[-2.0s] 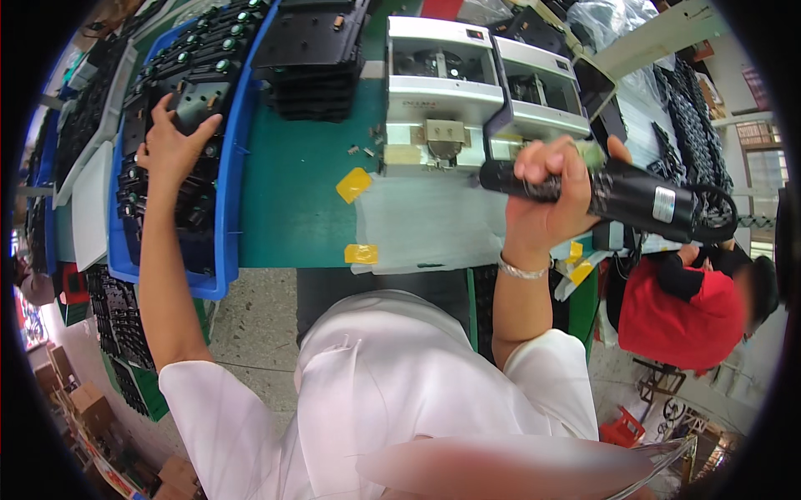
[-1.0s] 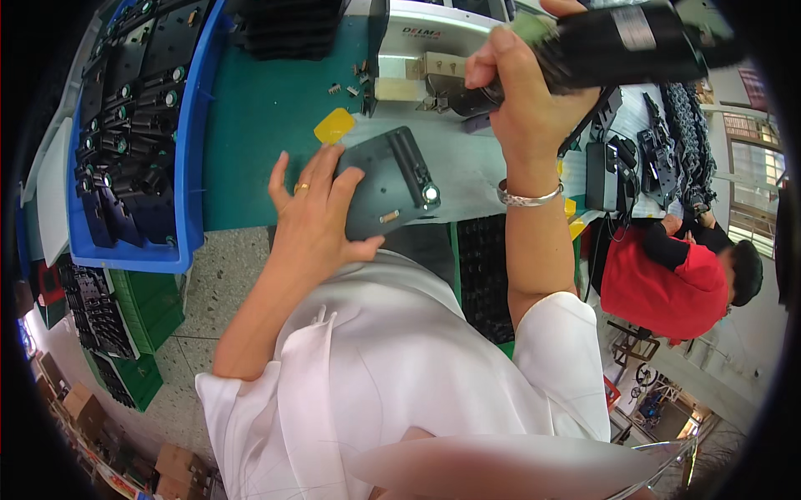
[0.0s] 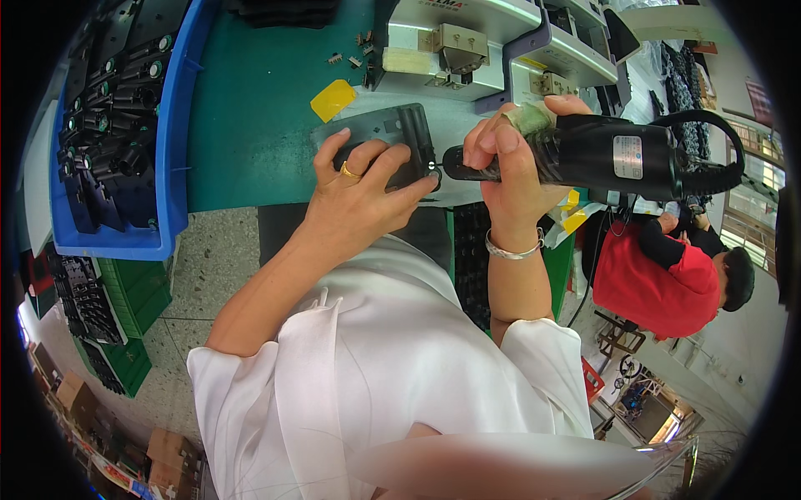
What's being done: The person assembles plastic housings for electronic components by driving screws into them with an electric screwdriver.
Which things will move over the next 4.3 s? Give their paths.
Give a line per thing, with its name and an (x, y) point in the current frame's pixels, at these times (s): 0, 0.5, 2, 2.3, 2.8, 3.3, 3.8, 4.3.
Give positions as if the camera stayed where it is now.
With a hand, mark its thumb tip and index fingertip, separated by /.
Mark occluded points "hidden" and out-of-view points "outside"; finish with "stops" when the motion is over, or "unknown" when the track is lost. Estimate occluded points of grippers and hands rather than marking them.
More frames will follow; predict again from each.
black electric screwdriver: (582, 154) (559, 190) (623, 180) (591, 198) (577, 205) (564, 236) (669, 191) (668, 177)
left hand: (406, 205)/(431, 185) (418, 199)/(427, 187) (428, 177)/(430, 171) (427, 179)/(432, 172) (427, 176)/(429, 174) (418, 184)/(430, 177) (420, 192)/(435, 180) (419, 192)/(432, 178)
right hand: (494, 127)/(544, 98) (470, 140)/(519, 129) (580, 156)/(620, 114) (526, 171)/(576, 133) (500, 169)/(557, 153) (485, 198)/(554, 178) (663, 150)/(697, 162) (650, 130)/(688, 138)

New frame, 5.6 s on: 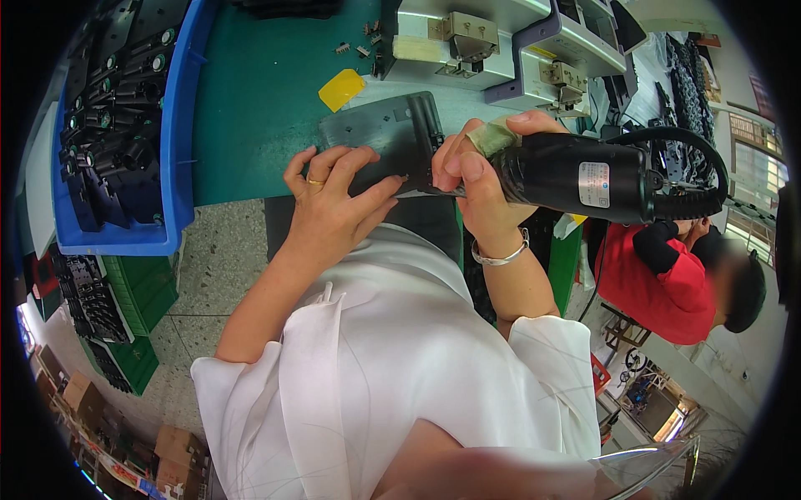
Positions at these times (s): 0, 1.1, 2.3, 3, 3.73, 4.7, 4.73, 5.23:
black electric screwdriver: (557, 171) (547, 182) (587, 209) (576, 230) (525, 196) (497, 198) (503, 195) (619, 214)
black plastic housing plate: hidden (386, 141) (386, 140) (383, 142) (386, 143) (380, 143) (381, 144) (246, 157)
right hand: (459, 156)/(508, 116) (445, 164)/(499, 119) (576, 192)/(613, 150) (548, 216)/(605, 154) (431, 173)/(494, 131) (408, 175)/(459, 152) (419, 175)/(473, 152) (600, 190)/(623, 166)

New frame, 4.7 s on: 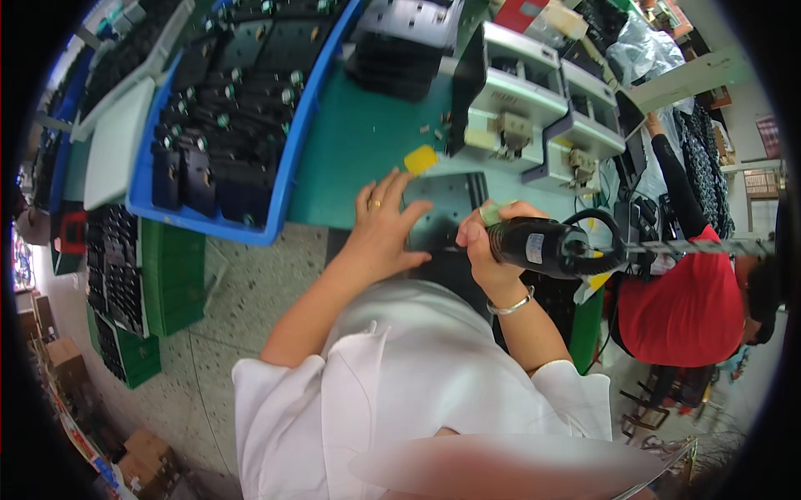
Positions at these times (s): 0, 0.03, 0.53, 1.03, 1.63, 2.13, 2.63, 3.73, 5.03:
black electric screwdriver: (526, 242) (530, 240) (613, 251) (595, 245) (581, 236) (590, 236) (574, 224) (592, 243) (584, 208)
black plastic housing plate: (441, 207) (441, 208) (361, 186) outside (418, 6) stops
black plastic housing plate: (245, 195) (245, 195) (245, 195) (245, 195) (245, 195) (245, 195) (242, 174) (279, 139) (354, 197)
left hand: (421, 256)/(430, 206) (421, 258)/(429, 207) (339, 193)/(322, 149) outside outside (193, 98)/(163, 80) (278, 178)/(209, 152) (315, 156)/(266, 83) (241, 232)/(223, 220)
right hand: (466, 224)/(502, 209) (473, 225)/(511, 209) (596, 233)/(615, 217) (561, 229)/(583, 214) (545, 222)/(567, 208) (564, 222)/(584, 201) (548, 210)/(569, 180) (570, 227)/(593, 204) (574, 193)/(589, 167)

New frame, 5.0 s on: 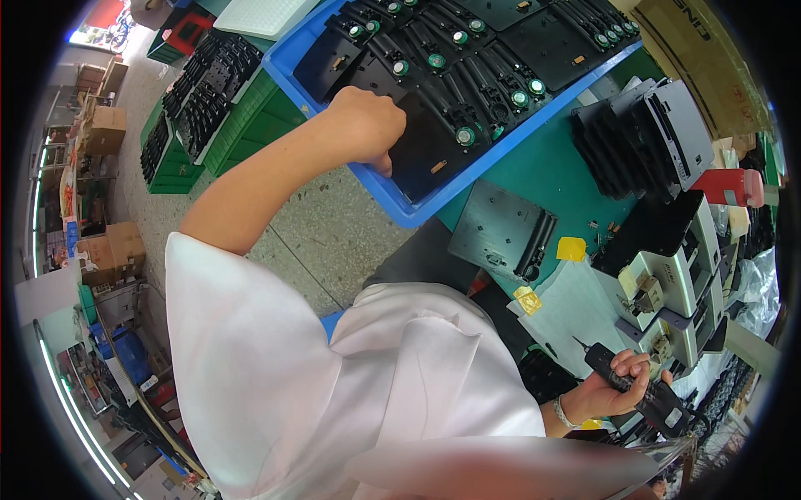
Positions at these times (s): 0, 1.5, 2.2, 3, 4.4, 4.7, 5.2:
black electric screwdriver: (638, 390) (660, 418) (682, 390) (697, 372) (650, 404) stops
small round green component: hidden hidden hidden (395, 157) (530, 251) hidden hidden
left hand: (379, 174)/(368, 148) (393, 178)/(401, 178) (395, 182)/(399, 178) (390, 165)/(384, 160) (524, 262)/(538, 247) (537, 273)/(538, 263) (521, 273)/(527, 252)
right hand: (643, 376)/(666, 366) (675, 397)/(691, 403) (690, 347)/(706, 359) (696, 334)/(715, 340) (653, 384)/(677, 379) stops

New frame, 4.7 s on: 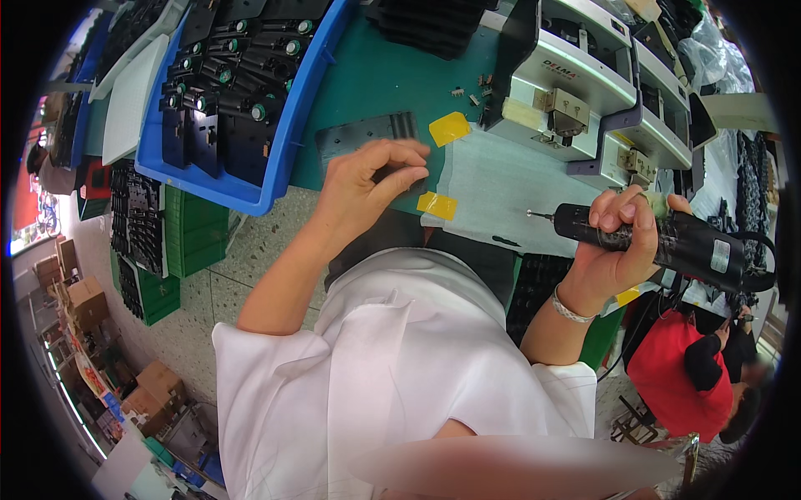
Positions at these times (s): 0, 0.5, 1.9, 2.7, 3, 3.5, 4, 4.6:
black electric screwdriver: (660, 241) (660, 239) (673, 275) (659, 253) (659, 252) (656, 246) (657, 242) (647, 234)
black plastic housing plate: (364, 147) (368, 147) (452, 174) (474, 175) stops
small round green component: hidden hidden (479, 199) (507, 214) (510, 213) (508, 212) hidden hidden
left hand: (419, 175)/(416, 165) (415, 187)/(406, 163) (428, 220)/(465, 135) (490, 224)/(507, 215) (497, 218)/(505, 211) (491, 220)/(502, 216) (501, 221)/(509, 211) (487, 230)/(508, 215)
right hand: (646, 212)/(675, 190) (644, 209)/(675, 187) (670, 251)/(694, 227) (640, 216)/(670, 199) (648, 219)/(675, 204) (639, 213)/(669, 199) (646, 209)/(675, 196) (621, 199)/(654, 185)

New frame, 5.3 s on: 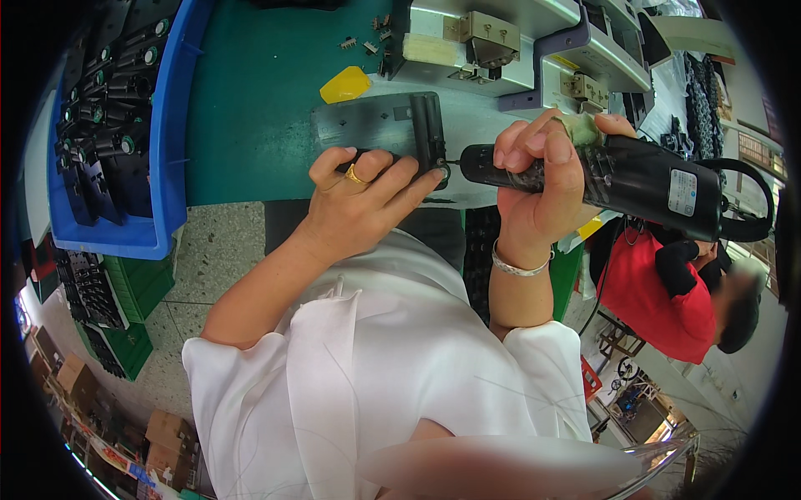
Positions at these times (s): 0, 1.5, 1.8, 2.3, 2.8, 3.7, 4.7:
black electric screwdriver: (601, 176) (597, 144) (589, 167) (664, 152) (676, 91) (614, 214) (583, 256)
left hand: (404, 193)/(429, 175) (430, 186)/(424, 175) (435, 185)/(432, 176) (437, 179)/(435, 174) (425, 181)/(438, 172) (431, 187)/(436, 175) (423, 191)/(441, 172)
right hand: (553, 135)/(598, 112) (500, 112)/(555, 84) (484, 122)/(544, 110) (643, 87)/(682, 93) (572, 17)/(643, 7) (548, 176)/(608, 140) (500, 185)/(572, 190)

